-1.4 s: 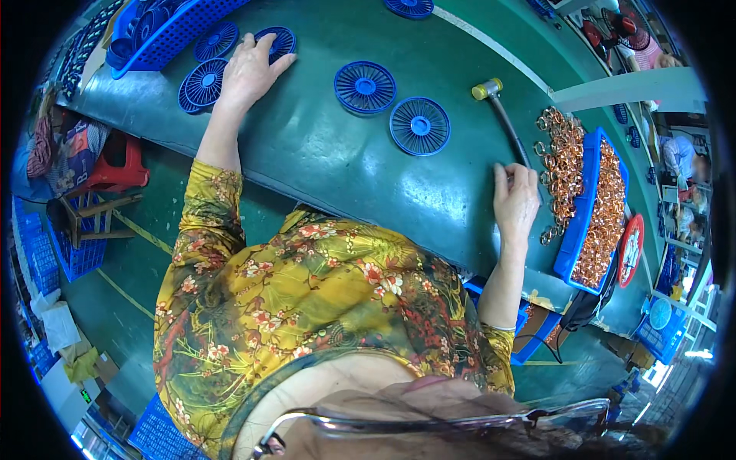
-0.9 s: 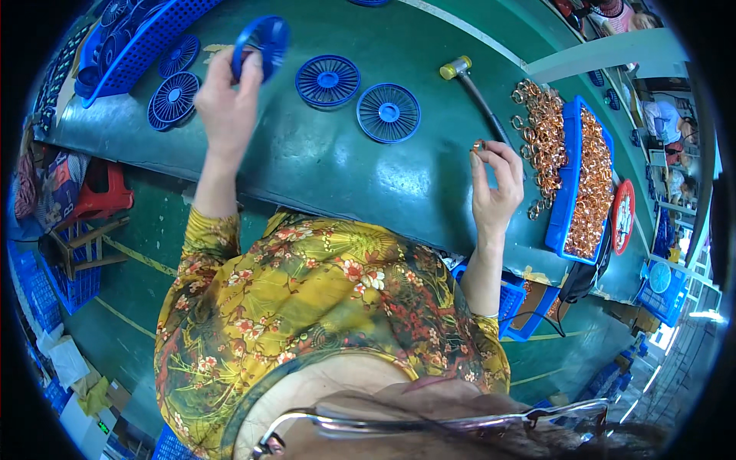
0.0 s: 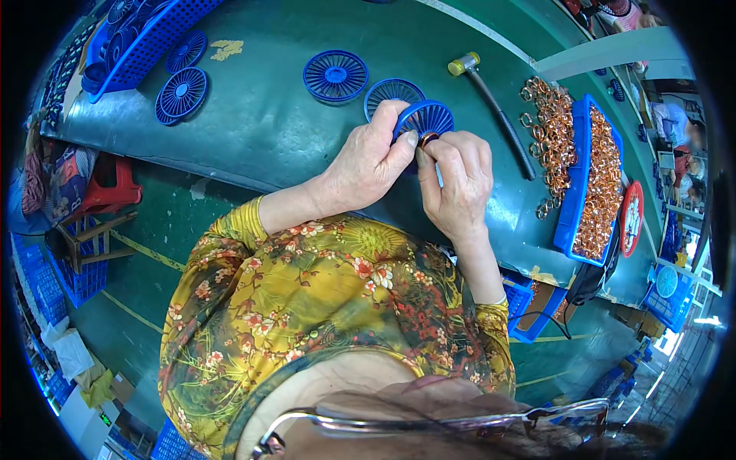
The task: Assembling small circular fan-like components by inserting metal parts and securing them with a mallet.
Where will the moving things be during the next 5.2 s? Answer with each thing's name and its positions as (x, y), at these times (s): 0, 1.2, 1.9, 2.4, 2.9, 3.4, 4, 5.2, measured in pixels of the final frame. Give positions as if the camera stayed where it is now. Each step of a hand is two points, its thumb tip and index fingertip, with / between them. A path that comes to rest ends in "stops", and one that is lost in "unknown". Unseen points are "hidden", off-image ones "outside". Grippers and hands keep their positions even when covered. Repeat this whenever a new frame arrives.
blue round fan grille: (423, 130) (475, 146) stops
blue round fan grille: (336, 76) (340, 77) (253, 67) (251, 93) (284, 103) (307, 109) (318, 132) (340, 131)
small copper ring: hidden hidden hidden (324, 82) (333, 104) (335, 107) (347, 132) (363, 132)
left hand: (411, 136)/(411, 115) (342, 103)/(354, 52) (270, 65)/(260, 58) (245, 91)/(254, 87) (267, 95)/(296, 94) (309, 105)/(317, 99) (324, 119)/(346, 102) (339, 123)/(350, 111)
right hand: (422, 156)/(428, 141) (456, 168)/(465, 148) (314, 100)/(317, 92) (331, 73)/(336, 68) (333, 118)/(344, 111) (330, 120)/(339, 113) (339, 151)/(341, 116) (348, 150)/(364, 124)

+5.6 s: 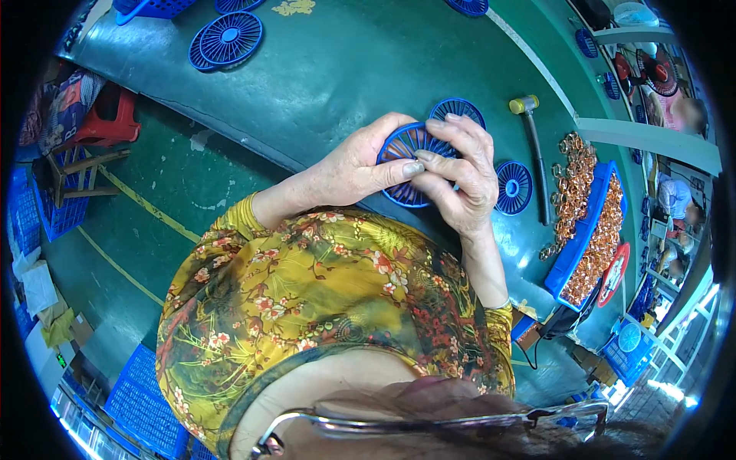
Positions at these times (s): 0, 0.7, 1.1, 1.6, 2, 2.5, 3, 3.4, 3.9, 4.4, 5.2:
blue round fan grille: (416, 164) (419, 146) (398, 87) (402, 97) stops
blue round fan grille: (231, 37) (231, 37) (231, 37) (231, 37) (246, 41) (433, 115) (430, 118) (433, 133) (439, 141) (332, 33) (338, 53)
small copper ring: hidden hidden hidden hidden (555, 146) (456, 143) (434, 126) (437, 136) (439, 153) hidden hidden
left hand: (419, 169)/(422, 135) (407, 161)/(411, 120) (402, 116)/(408, 81) (243, 37)/(196, 27) (256, 45)/(228, 24) (406, 91)/(422, 93) (416, 128)/(413, 107) (420, 129)/(426, 95) (430, 155)/(433, 109) (332, 54)/(325, 22) (235, 45)/(183, 34)
right hand: (411, 182)/(420, 156) (420, 151)/(435, 122) (551, 160)/(555, 171) (558, 150)/(558, 160) (549, 152)/(554, 150) (444, 155)/(459, 153) (426, 140)/(437, 135) (428, 145)/(446, 117) (447, 144)/(456, 110) (556, 136)/(569, 143) (549, 138)/(552, 139)

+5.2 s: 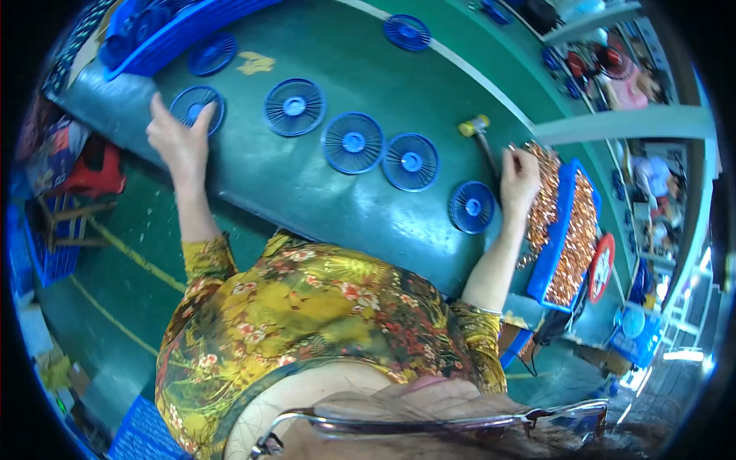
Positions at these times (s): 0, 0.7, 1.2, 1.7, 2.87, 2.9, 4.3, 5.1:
blue round fan grille: (197, 112) (383, 155) (388, 155) (393, 180) (250, 91) stops
blue round fan grille: (213, 54) (213, 54) (213, 54) (213, 54) (213, 54) (213, 54) (381, 150) (382, 155)
small copper ring: (511, 148) (397, 171) (394, 160) (391, 188) hidden hidden hidden hidden
small copper ring: hidden hidden hidden hidden hidden hidden (403, 173) (391, 160)
left hand: (210, 103)/(164, 93) (358, 135)/(367, 129) (379, 160)/(378, 136) (384, 176)/(386, 142) (258, 72)/(239, 52) (253, 68)/(233, 49) (357, 129)/(361, 133) (376, 149)/(372, 132)
right hand: (508, 154)/(511, 155) (390, 186)/(400, 180) (386, 175)/(396, 167) (391, 186)/(393, 161) (528, 195)/(532, 202) (529, 194)/(532, 201) (393, 185)/(404, 185) (383, 178)/(391, 167)

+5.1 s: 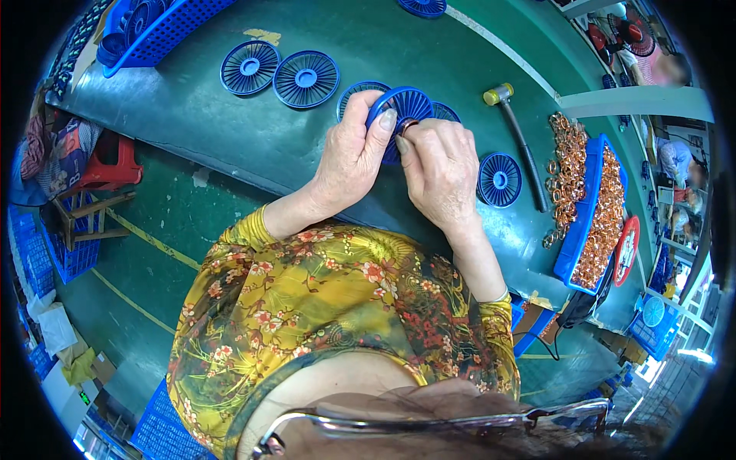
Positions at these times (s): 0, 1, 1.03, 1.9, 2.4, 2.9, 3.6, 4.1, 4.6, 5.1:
blue round fan grille: (399, 123) (408, 139) (408, 139) (407, 147) (409, 145) (410, 123) (415, 180) (420, 165) (404, 160) (402, 160)
small copper ring: (408, 128) (412, 151) (412, 151) (416, 148) (416, 148) (428, 146) (428, 147) (490, 127) hidden hidden
left hand: (391, 116)/(387, 99) (408, 158)/(403, 112) (407, 159)/(403, 112) (395, 134)/(401, 118) (398, 137)/(401, 116) (414, 149)/(428, 126) (420, 147)/(420, 156) (417, 143)/(424, 145) (401, 150)/(407, 146) (399, 149)/(404, 145)
right hand: (401, 147)/(409, 134) (418, 147)/(426, 104) (417, 147)/(424, 106) (403, 166)/(418, 135) (412, 168)/(426, 145) (419, 162)/(430, 160) (425, 162)/(435, 156) (507, 139)/(491, 134) unknown

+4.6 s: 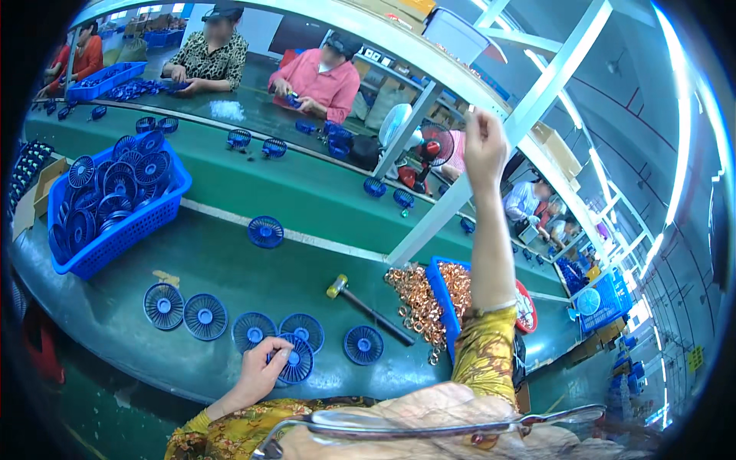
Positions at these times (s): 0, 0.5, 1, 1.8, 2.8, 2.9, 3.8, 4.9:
blue round fan grille: (290, 359) (288, 357) (284, 343) (320, 352) (317, 353) (317, 353) (323, 376) (134, 296)
yellow-headed mallet: (366, 308) (366, 308) (366, 308) (366, 308) (366, 308) (366, 308) (366, 308) (342, 302)
small copper ring: hidden hidden hidden (380, 329) (332, 351) (330, 354) hidden hidden
left hand: (285, 352)/(288, 348) (282, 352)/(286, 348) (280, 346)/(270, 324) (310, 348)/(305, 346) (302, 340)/(307, 331) (303, 340)/(308, 332) (330, 370)/(326, 349) (141, 306)/(132, 287)
right hand: (468, 115)/(471, 117) (471, 64)/(473, 63) (393, 270)/(393, 264) (376, 339)/(382, 336) (325, 361)/(332, 357) (326, 362)/(332, 357) (328, 381)/(328, 364) (365, 318)/(365, 310)

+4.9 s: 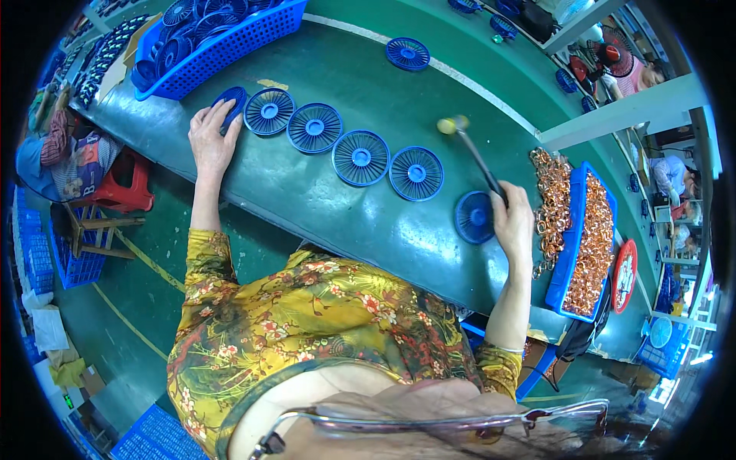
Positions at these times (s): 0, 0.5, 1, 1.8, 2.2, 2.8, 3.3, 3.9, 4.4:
blue round fan grille: (476, 216) (476, 216) (464, 225) (498, 205) stops
blue round fan grille: (360, 158) (360, 158) (360, 158) (360, 158) (360, 158) (371, 170) (415, 149) stops
blue round fan grille: (416, 174) (416, 174) (416, 174) (416, 174) (430, 195) (456, 172) stops
blue round fan grille: (314, 128) (314, 128) (314, 128) (314, 128) (314, 128) (314, 128) (320, 126) (349, 162) (349, 162)
blue round fan grille: (269, 112) (269, 112) (269, 112) (269, 112) (269, 112) (269, 112) (269, 112) (269, 112) (318, 150)
yellow-headed mallet: (478, 161) (467, 96) (522, 265) (462, 274) (519, 249) (453, 221) (382, 237) (365, 208) (339, 172)
left hand: (238, 119)/(230, 100) (273, 134)/(269, 112) (455, 246)/(490, 193) (430, 218)/(471, 149) (423, 220)/(461, 151) (363, 192)/(389, 118) (328, 157)/(331, 78) (309, 150)/(296, 75) (325, 176)/(310, 100)
right hand: (495, 192)/(499, 182) (484, 131)/(485, 116) (514, 310)/(529, 287) (472, 314)/(473, 293) (492, 293)/(504, 267) (466, 271)/(469, 246) (422, 265)/(416, 241) (405, 238)/(398, 213) (392, 204)/(389, 176)

